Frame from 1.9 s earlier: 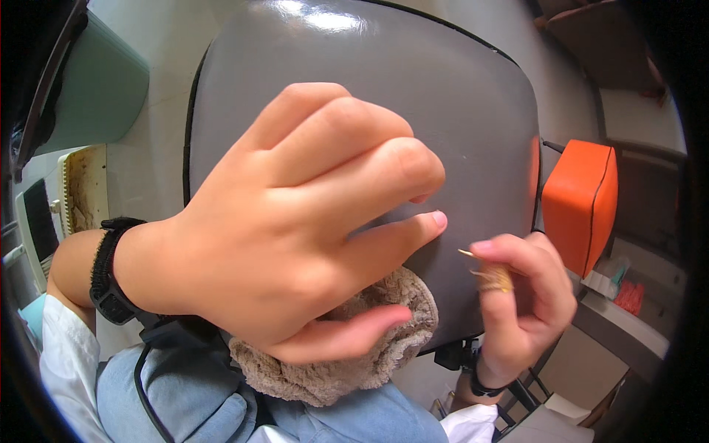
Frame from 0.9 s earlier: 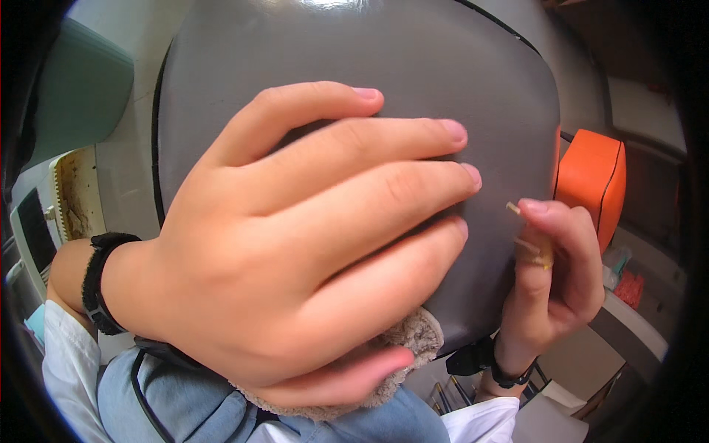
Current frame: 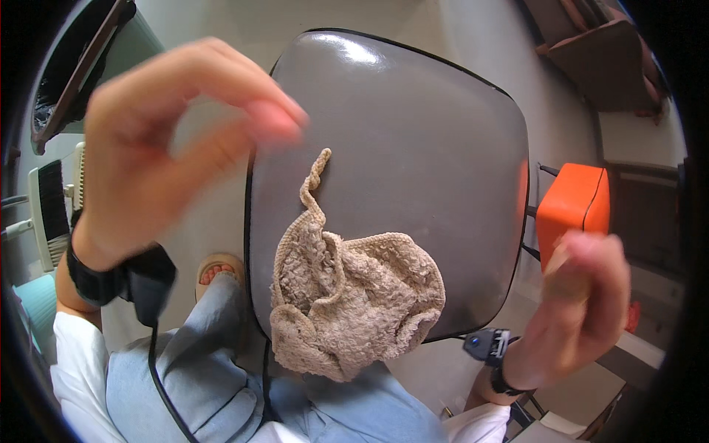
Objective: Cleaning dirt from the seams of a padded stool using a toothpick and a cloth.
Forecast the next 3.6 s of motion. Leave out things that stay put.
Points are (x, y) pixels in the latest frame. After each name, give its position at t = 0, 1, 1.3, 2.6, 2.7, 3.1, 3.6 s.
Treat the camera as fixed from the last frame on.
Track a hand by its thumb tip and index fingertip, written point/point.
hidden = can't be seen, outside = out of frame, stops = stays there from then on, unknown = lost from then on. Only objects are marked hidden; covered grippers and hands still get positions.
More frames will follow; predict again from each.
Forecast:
wooden toothpick: hidden (510, 107) (510, 98) (454, 125) (450, 125) (456, 159) (453, 162)
left hand: (263, 142)/(269, 117) (53, 64)/(58, 62) (56, 60)/(69, 48) (315, 219)/(355, 176) (313, 217)/(355, 177) (300, 216)/(356, 180) unknown
right hand: (563, 267)/(559, 234) (505, 103)/(501, 100) (511, 97)/(505, 93) (452, 133)/(439, 106) (452, 132)/(438, 107) (474, 174)/(447, 155) (474, 177)/(446, 158)

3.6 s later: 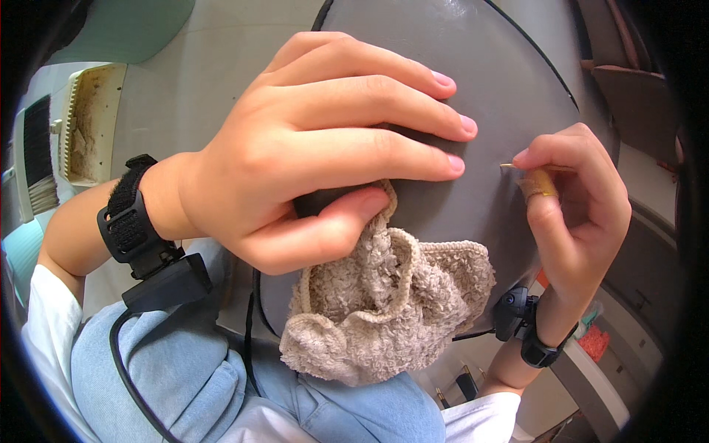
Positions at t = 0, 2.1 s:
wooden toothpick: (534, 167) (532, 150)
right hand: (549, 191)/(532, 161) (540, 166)/(532, 136)

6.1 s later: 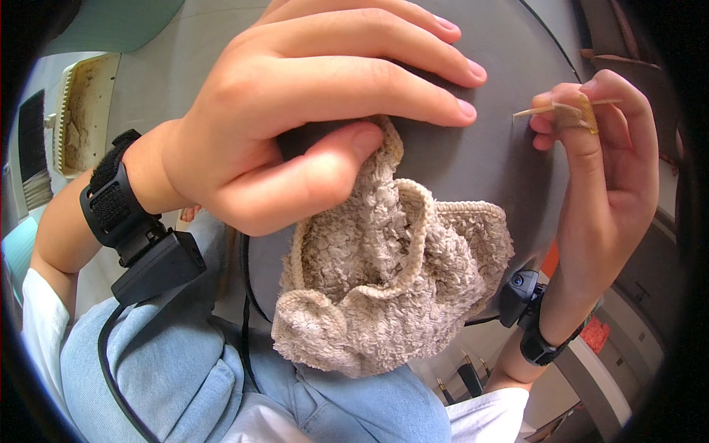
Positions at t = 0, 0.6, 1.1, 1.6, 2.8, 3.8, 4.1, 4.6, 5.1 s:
wooden toothpick: (566, 106) (565, 110) (567, 109) (572, 107) (562, 86) (562, 95) (565, 92) (564, 89) (553, 91)
right hand: (573, 110)/(576, 79) (574, 115)/(576, 82) (573, 118)/(576, 85) (578, 116)/(581, 84) (580, 90)/(577, 84) (582, 90)/(579, 90) (586, 91)/(583, 95) (581, 85)/(578, 90) (565, 81)/(577, 90)

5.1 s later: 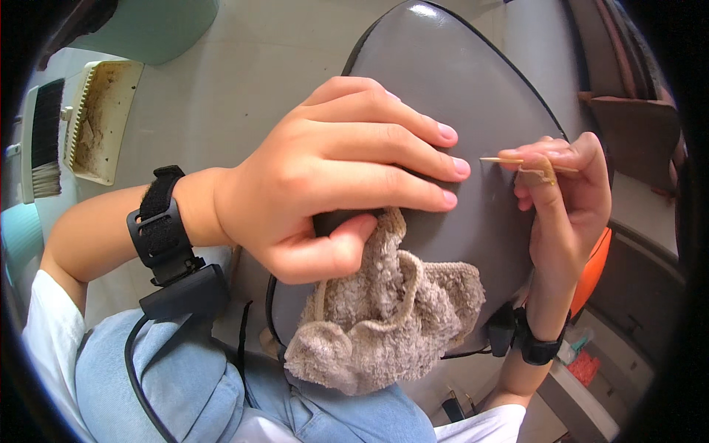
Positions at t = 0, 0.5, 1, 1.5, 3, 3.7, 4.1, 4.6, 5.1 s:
wooden toothpick: (528, 164) (534, 103) (497, 94) (494, 94) (489, 94) (495, 88) (499, 90) (501, 90) (494, 91)
left hand: (342, 224)/(427, 202) (328, 215)/(407, 194) (328, 218)/(412, 196) (329, 216)/(413, 196) unknown
right hand: (540, 156)/(551, 161) (551, 102)/(553, 105) (503, 89)/(512, 83) (502, 89)/(510, 85) (492, 93)/(501, 87) (500, 87)/(506, 79) (502, 86)/(511, 79) (505, 88)/(514, 82) (502, 89)/(511, 85)

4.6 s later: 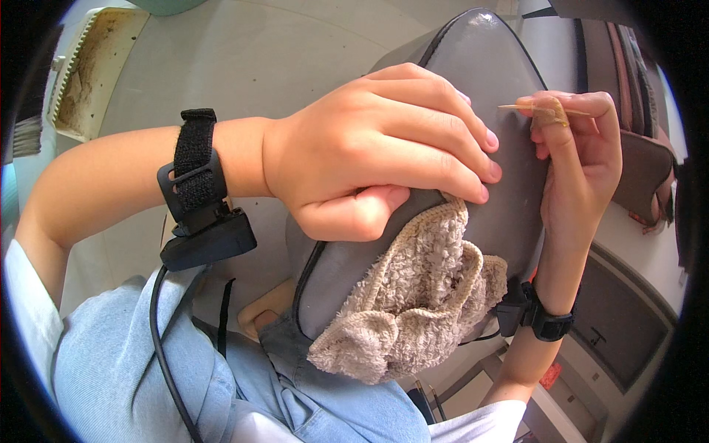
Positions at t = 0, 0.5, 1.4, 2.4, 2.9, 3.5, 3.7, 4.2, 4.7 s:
wooden toothpick: (544, 109) (539, 108) (536, 107) (552, 288) (482, 327) (516, 370) (522, 310) (526, 278) (517, 274)
gray padded stool: (460, 183) (460, 183) (460, 183) (460, 183) (466, 197) (432, 220) (433, 205) stops
beige cleaning cloth: (412, 300) (412, 300) (412, 300) (412, 300) (419, 304) (333, 194) (314, 208) stops
left hand: (396, 193)/(465, 187) (386, 195)/(457, 186) (382, 195)/(459, 186) (383, 171)/(458, 174) (468, 178)/(404, 93) (418, 41)/outside (338, 189)/(465, 34) (330, 172)/(418, 60) unknown
right hand: (548, 107)/(555, 105) (548, 108)/(554, 107) (537, 108)/(546, 108) (557, 297)/(553, 303) (484, 333)/(488, 336) (518, 381)/(518, 374) (532, 327)/(529, 322) (526, 277)/(526, 283) (518, 272)/(518, 280)

